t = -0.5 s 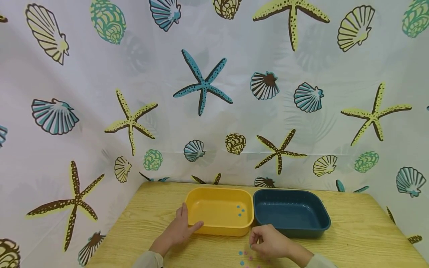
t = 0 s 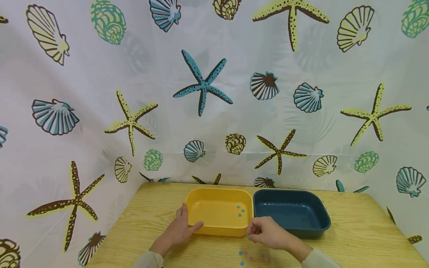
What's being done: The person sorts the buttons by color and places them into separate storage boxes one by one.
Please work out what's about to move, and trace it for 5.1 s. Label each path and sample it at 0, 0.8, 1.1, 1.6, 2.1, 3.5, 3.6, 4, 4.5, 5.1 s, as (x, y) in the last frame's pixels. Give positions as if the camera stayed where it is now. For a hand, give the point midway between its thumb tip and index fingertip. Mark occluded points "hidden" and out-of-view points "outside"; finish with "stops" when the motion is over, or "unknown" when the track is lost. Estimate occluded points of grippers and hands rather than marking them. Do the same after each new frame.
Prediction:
small blue button: (248, 236) (243, 220) (239, 216) (237, 212) (237, 208) (235, 203) (235, 203) (234, 214) stops
right hand: (233, 226) (229, 210) (226, 208) (224, 204) (224, 200) (221, 195) (221, 195) (221, 194) (226, 197) (231, 211)

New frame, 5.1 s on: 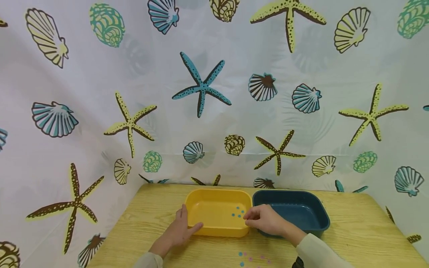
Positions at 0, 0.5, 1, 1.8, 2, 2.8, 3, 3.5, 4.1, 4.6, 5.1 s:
small blue button: (241, 254) (241, 254) (241, 254) (241, 254) (241, 254) (241, 254) (241, 255) (245, 251) (246, 238) (244, 228) (242, 222)
right hand: (230, 212) (231, 228) (229, 238) (225, 240) (226, 241) (227, 243) (228, 243) (230, 235) (232, 226) (230, 219) (227, 213)

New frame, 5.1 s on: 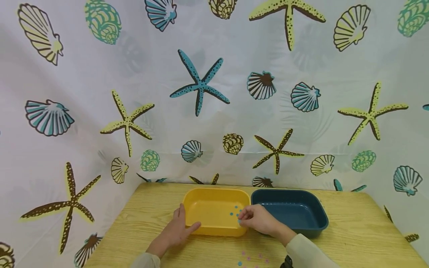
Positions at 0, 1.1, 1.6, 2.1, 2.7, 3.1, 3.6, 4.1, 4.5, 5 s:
small blue button: (240, 221) (232, 213) (230, 210) (229, 209) (228, 209) (227, 220) stops
right hand: (225, 212) (219, 205) (217, 203) (215, 201) (214, 201) (217, 199) (225, 209) (227, 226) (227, 239) (226, 247)

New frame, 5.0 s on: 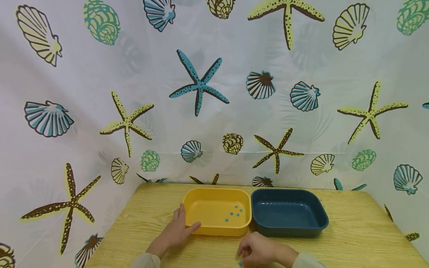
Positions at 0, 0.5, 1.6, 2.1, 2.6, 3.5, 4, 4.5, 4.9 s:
small blue button: (240, 263) (240, 263) (240, 262) (242, 251) (242, 240) (239, 223) (238, 215) (236, 211) (233, 207)
right hand: (226, 247) (225, 249) (227, 248) (228, 239) (228, 229) (226, 214) (224, 207) (222, 203) (220, 200)

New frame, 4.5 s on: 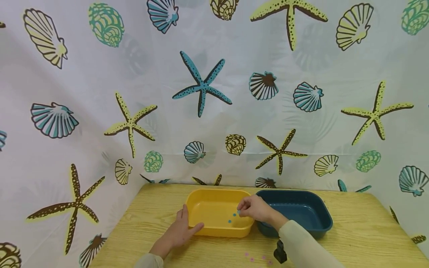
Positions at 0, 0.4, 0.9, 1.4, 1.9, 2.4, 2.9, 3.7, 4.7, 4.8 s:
small blue button: (239, 212) (236, 208) (232, 205) (231, 202) (229, 203) (228, 217) stops
right hand: (225, 204) (222, 201) (219, 198) (217, 195) (216, 197) (215, 195) (222, 195) (258, 194) (297, 204) (299, 206)

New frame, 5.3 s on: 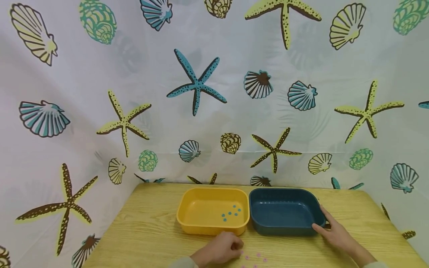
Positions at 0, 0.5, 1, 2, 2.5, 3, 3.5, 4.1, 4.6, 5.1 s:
small pink button: (242, 252) (242, 252) (242, 252) (244, 243) (246, 224) (254, 213) (256, 210) (258, 208) (258, 206) hidden
left hand: (228, 240) (230, 240) (230, 241) (231, 232) (233, 215) (240, 205) (242, 203) (243, 200) stops

